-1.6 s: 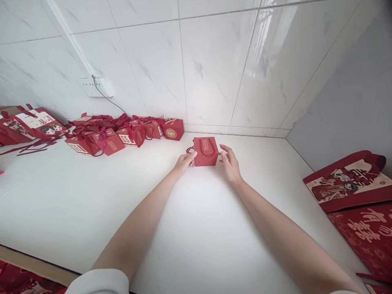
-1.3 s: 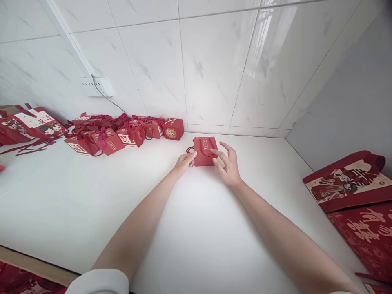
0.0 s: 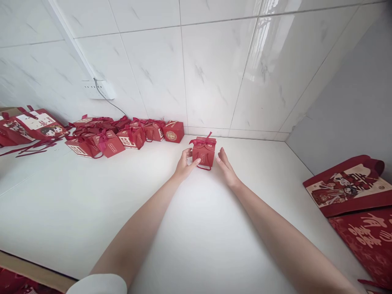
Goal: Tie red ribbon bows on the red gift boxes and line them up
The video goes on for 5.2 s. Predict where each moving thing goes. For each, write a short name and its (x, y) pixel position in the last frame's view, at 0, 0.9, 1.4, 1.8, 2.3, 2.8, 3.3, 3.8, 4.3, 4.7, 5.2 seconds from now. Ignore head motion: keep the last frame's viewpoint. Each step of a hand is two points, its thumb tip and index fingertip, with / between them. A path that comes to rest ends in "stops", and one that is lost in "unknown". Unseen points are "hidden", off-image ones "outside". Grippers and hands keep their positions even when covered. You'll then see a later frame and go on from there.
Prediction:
left hand: (200, 160)/(193, 149) (192, 161)/(193, 148) (192, 159)/(189, 153) (173, 149)/(172, 154) (172, 147)/(172, 152) (200, 175)/(199, 149) (194, 157)/(198, 154) (194, 157)/(198, 154) (194, 157)/(198, 154) (195, 157)/(198, 154) (195, 158)/(188, 145)

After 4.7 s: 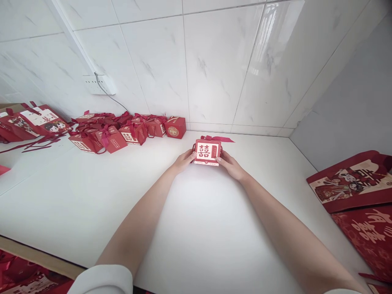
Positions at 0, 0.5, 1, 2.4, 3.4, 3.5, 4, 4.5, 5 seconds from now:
red gift box with white double-happiness label: (207, 151) (211, 150) (206, 154) (205, 151) (208, 151) (208, 152) (204, 146) (204, 147) (196, 141)
left hand: (197, 152)/(200, 150) (197, 153)/(190, 140) (202, 159)/(196, 145) (193, 149)/(200, 151) (202, 163)/(199, 148) (204, 167)/(199, 148) (192, 148)/(196, 148) (193, 148)/(198, 151) (181, 141)/(191, 145)
right hand: (218, 158)/(214, 148) (214, 162)/(222, 143) (222, 154)/(219, 151) (216, 158)/(216, 146) (217, 158)/(224, 144) (217, 158)/(225, 145) (224, 154)/(226, 147) (223, 155)/(225, 148) (224, 156)/(225, 149)

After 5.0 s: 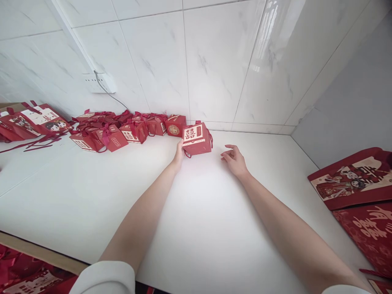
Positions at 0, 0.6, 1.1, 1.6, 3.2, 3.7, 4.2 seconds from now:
red gift box with white double-happiness label: (197, 139) (207, 150) (208, 153) (206, 148) (196, 163) outside outside
left hand: (182, 139)/(192, 143) (195, 152)/(196, 146) (204, 166)/(199, 146) (205, 163)/(198, 143) (201, 164)/(194, 153) outside outside
right hand: (225, 153)/(225, 147) (220, 156)/(220, 144) (222, 155)/(220, 152) (233, 148)/(232, 152) (233, 150)/(230, 156) (232, 156)/(231, 158) (233, 160)/(234, 161)

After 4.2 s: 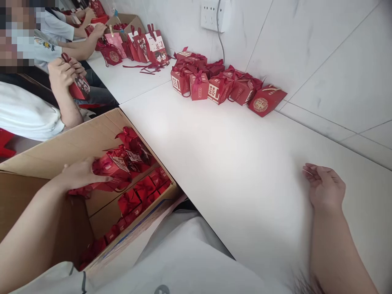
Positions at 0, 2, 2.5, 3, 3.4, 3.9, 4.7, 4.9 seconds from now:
red gift box with round gold emblem: (265, 100) (265, 100) (265, 100) (265, 100) (265, 100) (275, 92) (278, 120) (270, 125)
right hand: (318, 169)/(316, 170) (307, 163)/(302, 166) (307, 160)/(299, 164) (306, 159)/(298, 162) (309, 155)/(299, 159) (311, 151)/(300, 156) (315, 151)/(304, 155) (328, 152)/(312, 154)

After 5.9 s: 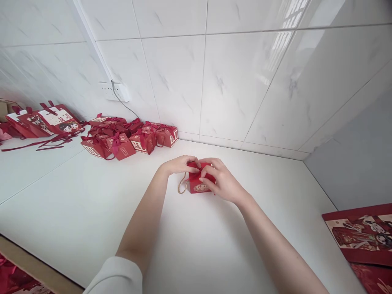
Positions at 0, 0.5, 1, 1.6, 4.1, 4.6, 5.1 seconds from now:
red gift box with round gold emblem: (201, 179) (203, 180) (202, 181) (202, 185) (203, 189) stops
left hand: (199, 171)/(201, 170) (204, 171)/(204, 174) (204, 172)/(204, 175) (203, 181)/(203, 180) unknown
right hand: (203, 180)/(200, 183) (202, 196)/(198, 202) (208, 187)/(218, 200) (204, 195)/(211, 207) (223, 188)/(229, 199) (227, 199)/(229, 207) (220, 167)/(217, 170)

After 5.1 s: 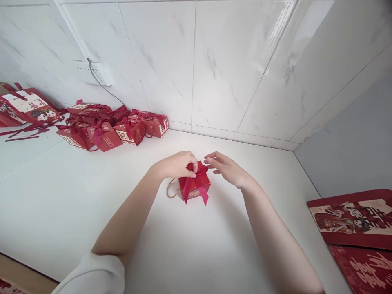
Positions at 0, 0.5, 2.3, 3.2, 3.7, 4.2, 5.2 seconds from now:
red gift box with round gold emblem: (194, 182) (194, 184) (193, 182) (197, 179) (198, 179) (198, 179) (202, 163)
right hand: (209, 158)/(206, 162) (203, 165)/(202, 179) (204, 165)/(203, 177) (209, 158)/(206, 172) (208, 157)/(202, 167) (213, 169)/(207, 154) (212, 171)/(214, 149)

